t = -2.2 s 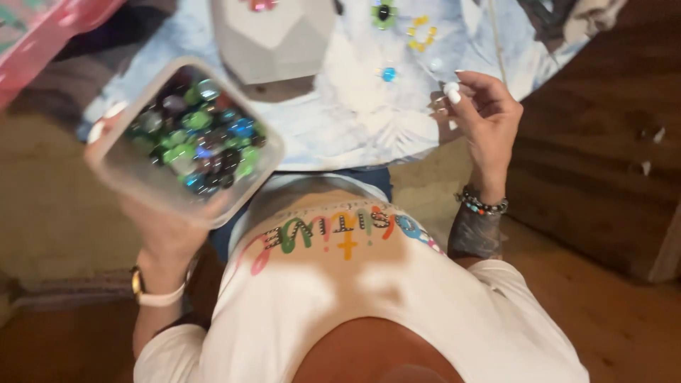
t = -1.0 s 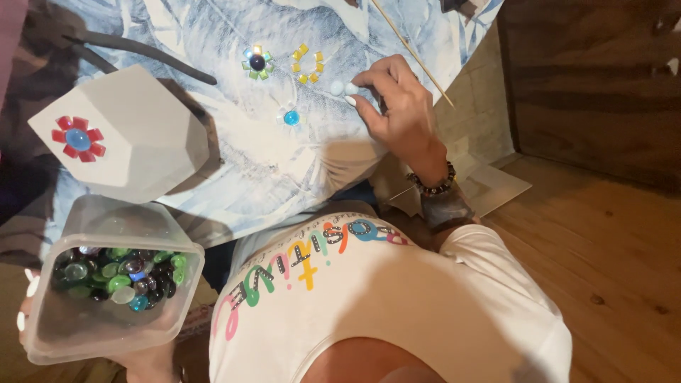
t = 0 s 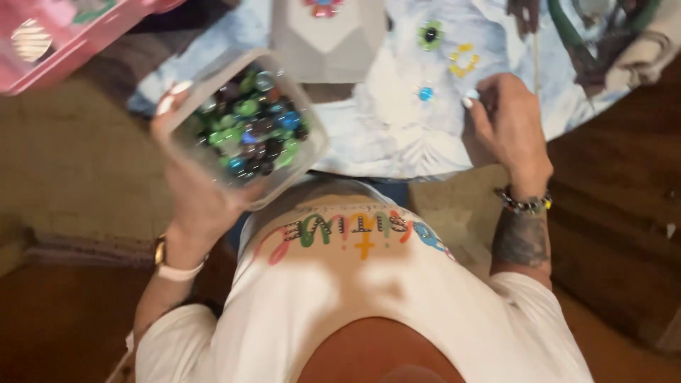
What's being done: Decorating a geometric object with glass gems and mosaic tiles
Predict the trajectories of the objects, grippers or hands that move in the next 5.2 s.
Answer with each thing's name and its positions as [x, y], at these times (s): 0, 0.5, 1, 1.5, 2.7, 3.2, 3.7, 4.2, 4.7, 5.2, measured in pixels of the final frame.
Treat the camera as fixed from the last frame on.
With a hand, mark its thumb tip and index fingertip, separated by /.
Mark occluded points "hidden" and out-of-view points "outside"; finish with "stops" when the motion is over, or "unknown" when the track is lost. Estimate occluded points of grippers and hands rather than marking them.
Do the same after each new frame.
clear plastic tub of glass gems: [247, 130] [254, 128] [237, 148] [252, 164] [269, 152] [260, 147] [257, 149] [248, 146] [253, 146] [257, 145]
pale blue glass gem: [441, 115] [369, 153] [210, 162] hidden hidden hidden hidden hidden hidden hidden
left hand: [274, 172]/[174, 96] [282, 158]/[172, 107] [281, 168]/[164, 147] [278, 184]/[178, 122] [265, 180]/[214, 129] [235, 167]/[206, 131] [233, 167]/[202, 128] [229, 165]/[192, 124] [248, 169]/[195, 126] [241, 169]/[210, 136]
right hand: [472, 102]/[481, 90] [379, 165]/[358, 139] [264, 112]/[271, 108] [210, 126]/[226, 125] [243, 174]/[231, 148] [259, 206]/[233, 183] [263, 182]/[228, 148] [254, 199]/[226, 173] [237, 164]/[216, 122] [250, 186]/[238, 175]

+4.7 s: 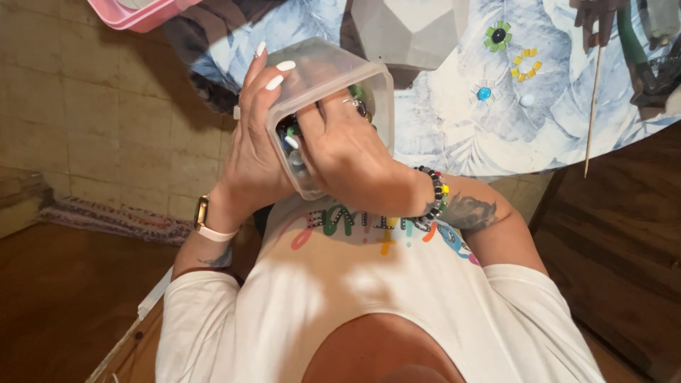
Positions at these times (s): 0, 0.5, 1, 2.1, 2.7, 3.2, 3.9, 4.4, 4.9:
left hand: [316, 138]/[279, 85] [310, 137]/[288, 99] [309, 137]/[283, 92] [314, 133]/[282, 92] [311, 142]/[277, 98] [317, 150]/[276, 97] [324, 138]/[278, 93] [315, 138]/[277, 94] [310, 134]/[271, 87]
right hand: [298, 135]/[288, 89] [308, 159]/[297, 147] [301, 168]/[284, 139] [317, 120]/[315, 66] [298, 149]/[278, 122] [301, 158]/[282, 117] [394, 187]/[355, 142] [335, 96]/[322, 96] [326, 98]/[313, 91]

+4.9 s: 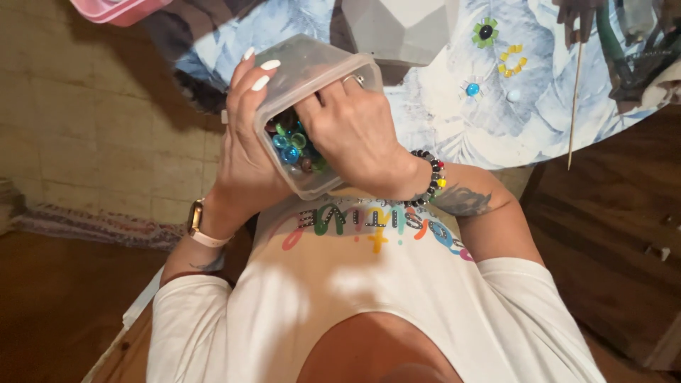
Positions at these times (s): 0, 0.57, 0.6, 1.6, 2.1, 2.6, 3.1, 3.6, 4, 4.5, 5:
clear plastic tub of glass gems: [316, 113] [320, 114] [321, 114] [323, 112] [326, 106] [327, 103] [328, 100] [327, 99] [329, 99] [325, 106] [318, 107]
pale blue glass gem: [514, 96] [514, 96] [514, 96] [514, 96] [514, 96] [514, 96] [514, 96] [514, 96] [515, 92] [546, 87] [508, 87]
dark purple glass gem: hidden [456, 93] [455, 90] [488, 78] [554, 69] [536, 64] [523, 50] stops
left hand: [304, 131]/[263, 83] [335, 161]/[263, 73] [335, 162]/[263, 75] [331, 170]/[270, 76] [337, 160]/[282, 64] unknown
right hand: [318, 95]/[305, 88] [460, 94]/[454, 79] [459, 95]/[455, 79] [489, 87]/[497, 72] [553, 73]/[557, 65] [540, 65]/[544, 57] [529, 53]/[526, 48] [567, 69]/[566, 57] [507, 94]/[522, 89] [536, 86]/[550, 72] [505, 91]/[511, 77]

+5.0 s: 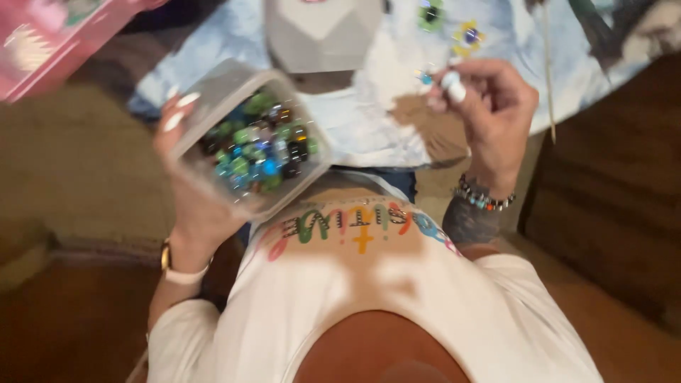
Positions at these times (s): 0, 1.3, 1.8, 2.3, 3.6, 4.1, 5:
clear plastic tub of glass gems: [249, 140] [264, 146] [261, 144] [262, 143] stops
left hand: [276, 182]/[185, 109] [292, 179]/[194, 129] [294, 179]/[193, 123] [288, 174]/[193, 121] [291, 175]/[195, 121] [291, 174]/[197, 122] [296, 178]/[199, 120]
right hand: [448, 85]/[454, 68] [375, 154]/[369, 148] [344, 169]/[335, 158] [346, 170]/[338, 161] [352, 166]/[344, 160] [351, 168]/[343, 161] [340, 178]/[335, 172]

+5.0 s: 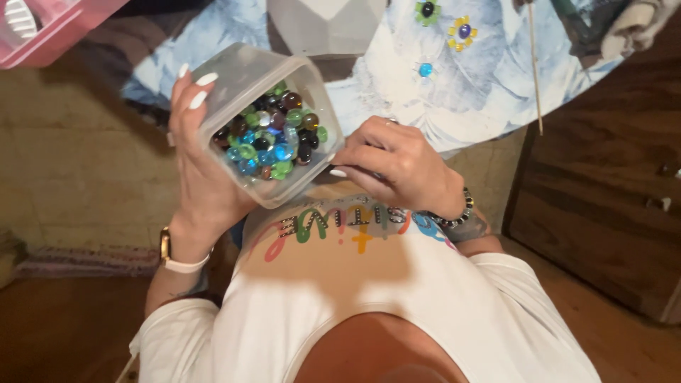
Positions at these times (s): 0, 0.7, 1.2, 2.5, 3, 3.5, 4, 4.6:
left hand: [296, 164]/[201, 99] [297, 162]/[200, 100] [278, 163]/[209, 106] [286, 151]/[200, 92] [283, 151]/[194, 88] [282, 154]/[193, 87] stops
right hand: [340, 163]/[335, 157] [342, 160]/[336, 153] [301, 284]/[270, 194] [287, 120]/[237, 107] [316, 131]/[275, 104] [341, 131]/[384, 120] [356, 141]/[407, 156] [326, 192]/[330, 199]

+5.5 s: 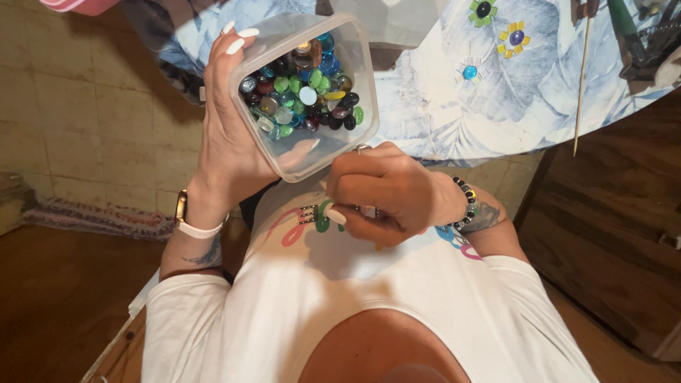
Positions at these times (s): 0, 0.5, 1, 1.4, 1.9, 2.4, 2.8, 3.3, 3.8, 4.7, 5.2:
left hand: [321, 132]/[238, 47] [319, 132]/[239, 48] [319, 131]/[239, 47] [320, 129]/[241, 48] [320, 130]/[240, 48] [314, 132]/[241, 50] [311, 125]/[249, 51] [295, 118]/[244, 54] [287, 117]/[252, 68] [296, 118]/[254, 70] [283, 109]/[244, 59]
right hand: [341, 204]/[353, 208] [341, 211]/[347, 211] [334, 227]/[339, 219] [330, 228]/[340, 220] [331, 232]/[336, 222] [314, 154]/[298, 133] [284, 103]/[280, 93] [324, 148]/[300, 135] [315, 125]/[284, 92] [301, 96]/[292, 82] [284, 93]/[286, 75]

